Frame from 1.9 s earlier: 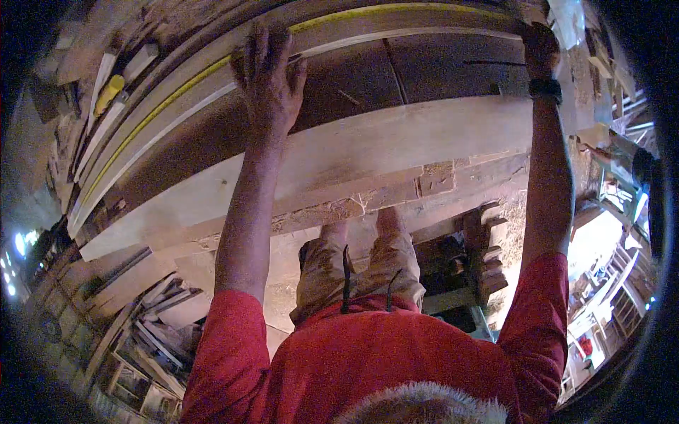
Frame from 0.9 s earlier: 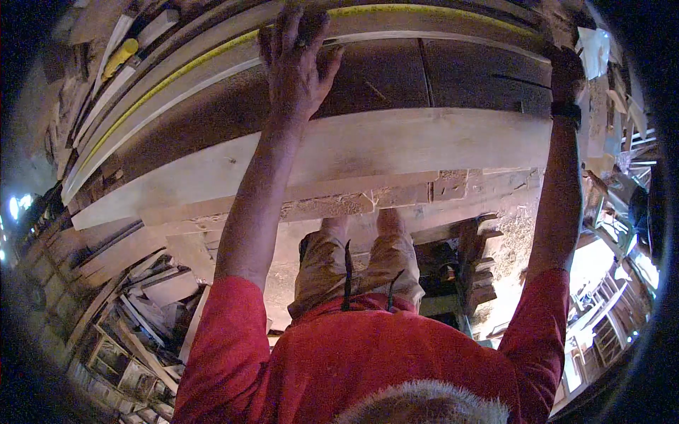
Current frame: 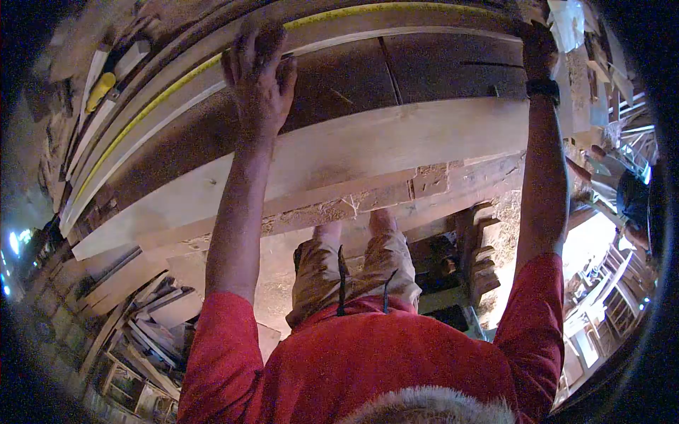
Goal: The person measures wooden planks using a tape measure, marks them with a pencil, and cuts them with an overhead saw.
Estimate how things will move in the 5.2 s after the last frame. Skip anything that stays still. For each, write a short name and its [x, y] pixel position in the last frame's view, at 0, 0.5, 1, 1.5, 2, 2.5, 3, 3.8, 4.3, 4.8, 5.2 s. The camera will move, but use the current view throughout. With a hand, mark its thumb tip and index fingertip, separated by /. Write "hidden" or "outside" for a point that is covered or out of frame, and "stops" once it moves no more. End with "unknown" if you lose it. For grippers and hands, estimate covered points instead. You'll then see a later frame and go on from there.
yellow tape measure with orange case: [308, 19] [310, 19] [308, 21] [306, 55] [266, 199] [200, 246] [246, 236] [495, 196] [546, 137] [565, 109] [564, 109]
yellow pencil: hidden hidden hidden hidden [479, 176] [398, 205] [501, 202] hidden hidden hidden hidden
left hand: [295, 61]/[285, 31] [296, 62]/[288, 32] [296, 61]/[284, 33] [215, 94]/[207, 80] [105, 228]/[102, 216] [99, 259]/[96, 250] [107, 241]/[102, 230] [437, 175]/[445, 162] [494, 167]/[483, 154] unknown
right hand: [524, 28]/[523, 22] [528, 33]/[528, 23] [524, 30]/[527, 23] [531, 95]/[541, 86] [445, 193]/[463, 181] [371, 241]/[386, 223] [462, 220]/[480, 212] [547, 193]/[556, 186] [560, 131]/[561, 123] [564, 98]/[565, 92] unknown

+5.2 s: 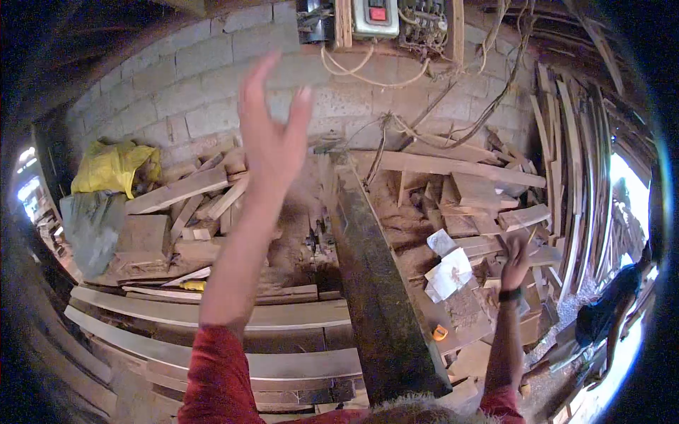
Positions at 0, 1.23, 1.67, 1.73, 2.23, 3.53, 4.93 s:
long tan wooden plank: [260, 316] [260, 316] [260, 316] [260, 316] [260, 316] [270, 316] [241, 317]
long pale wooden plank: [271, 366] [271, 366] [271, 366] [271, 366] [271, 366] [272, 362] [274, 403]

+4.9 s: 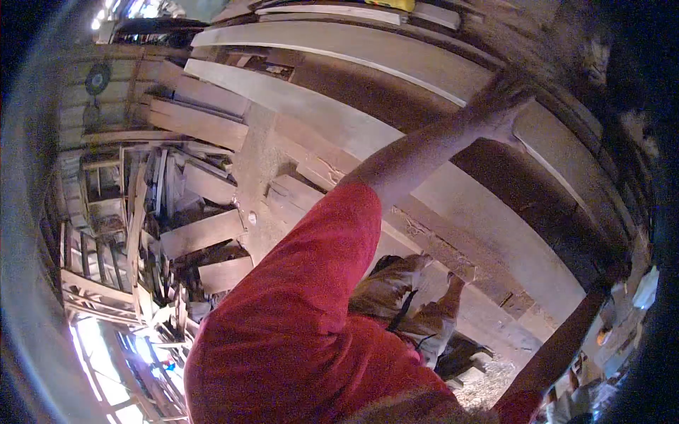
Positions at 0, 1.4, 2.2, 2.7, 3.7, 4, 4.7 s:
long tan wooden plank: [467, 83] [525, 111] [526, 111] [526, 109] [527, 110] stops
long pale wooden plank: [424, 182] [424, 182] [449, 172] [460, 171] stops
right hand: [612, 241]/[622, 239] [618, 289]/[623, 283] [558, 268]/[569, 273] [618, 267]/[625, 270] unknown

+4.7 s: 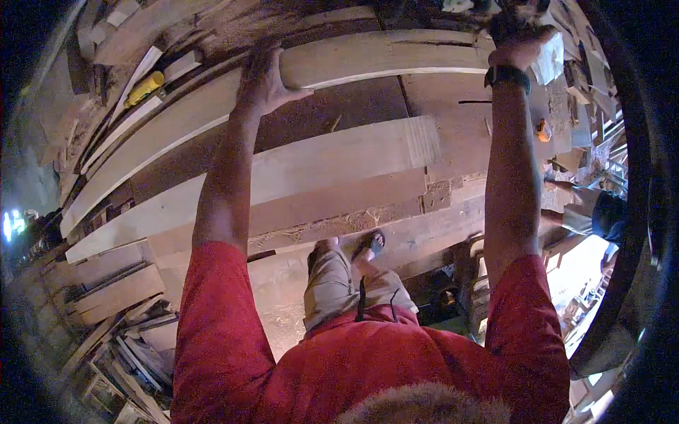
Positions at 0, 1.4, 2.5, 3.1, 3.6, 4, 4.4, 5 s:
long tan wooden plank: [281, 71] [235, 99] [266, 74] [266, 75] [266, 74] [265, 75] [271, 77] [272, 75]
long pale wooden plank: [271, 172] [261, 182] [253, 180] stops
dark overhead saw head with handle: [499, 11] hidden [480, 15] [475, 16] [475, 26] [477, 24] [490, 47] [498, 54]
left hand: [306, 91]/[281, 45] [346, 188]/[343, 135] [293, 96]/[267, 52] [292, 96]/[265, 53] [291, 96]/[270, 56] [291, 95]/[268, 53] [295, 94]/[276, 51] [293, 93]/[275, 50]
right hand: [553, 30]/[524, 9] [545, 13]/outside [558, 56]/[549, 45] [532, 55]/[564, 61] [566, 81]/[556, 62] [575, 92]/[546, 61] [579, 117]/[548, 86] [571, 132]/[557, 111]

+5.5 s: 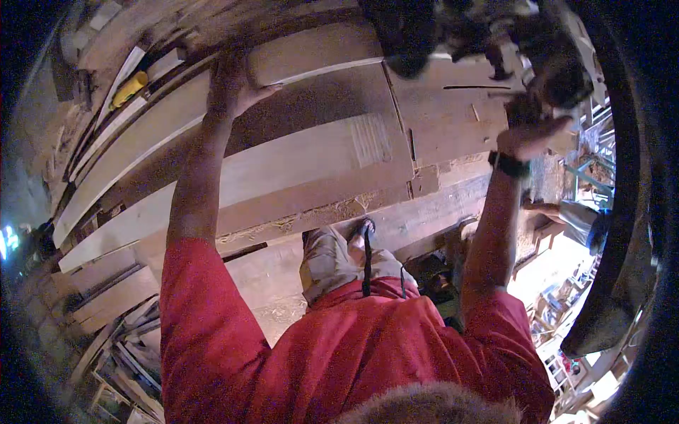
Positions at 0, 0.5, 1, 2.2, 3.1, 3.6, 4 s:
yellow pencil: [474, 111] [474, 111] [474, 111] [457, 288] [510, 218] [450, 156] [450, 120]
long tan wooden plank: [253, 69] [206, 94] [207, 90] [188, 106] [184, 115] [149, 162] [146, 176]
short wooden offcut: hidden [426, 38] [415, 39] [433, 271] hidden hidden hidden
dark overhead saw head with handle: [480, 34] [488, 10] hidden hidden hidden outside outside
left hand: [277, 86]/[256, 45] [272, 86]/[248, 45] [276, 85]/[252, 42] [274, 85]/[251, 47] [274, 87]/[252, 46] [273, 112]/[230, 62] [273, 143]/[244, 101]
right hand: [566, 119]/[540, 93] [526, 8]/outside [432, 58]/[440, 17] [427, 273]/[435, 279] [487, 203]/[495, 201] [400, 156]/[410, 137] [396, 118]/[405, 103]

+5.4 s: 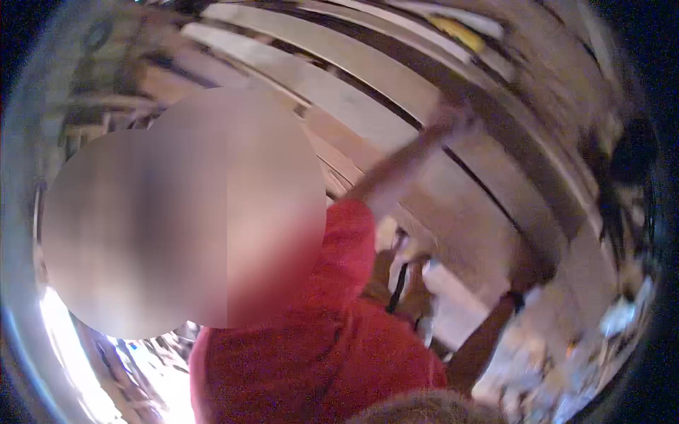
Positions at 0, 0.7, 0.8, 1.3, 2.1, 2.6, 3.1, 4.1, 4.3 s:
yellow pencil: hidden [571, 286] [572, 284] [560, 248] [557, 225] [548, 197] [527, 172] hidden hidden
long tan wooden plank: [419, 98] [408, 87] [407, 86] [381, 73] [392, 85] [429, 101] [364, 67] [306, 37] [303, 36]
long pale wooden plank: [371, 122] [371, 122] [371, 122] [371, 122] [371, 122] [392, 135] [349, 105] [283, 66] [283, 66]
left hand: [479, 128]/[471, 107] [474, 126]/[467, 103] [472, 120]/[466, 94] [428, 88]/[420, 73] [365, 69]/[364, 58] [331, 87]/[324, 68] [337, 89]/[321, 64] [276, 41]/[284, 18] [270, 38]/[279, 18]
right hand: [531, 261]/[545, 262] [549, 255]/[554, 251] [548, 253]/[552, 250] [519, 218]/[533, 209] [521, 200]/[533, 192] [500, 186]/[517, 176] [475, 174]/[494, 154] [429, 129]/[440, 92] [430, 134]/[445, 99]

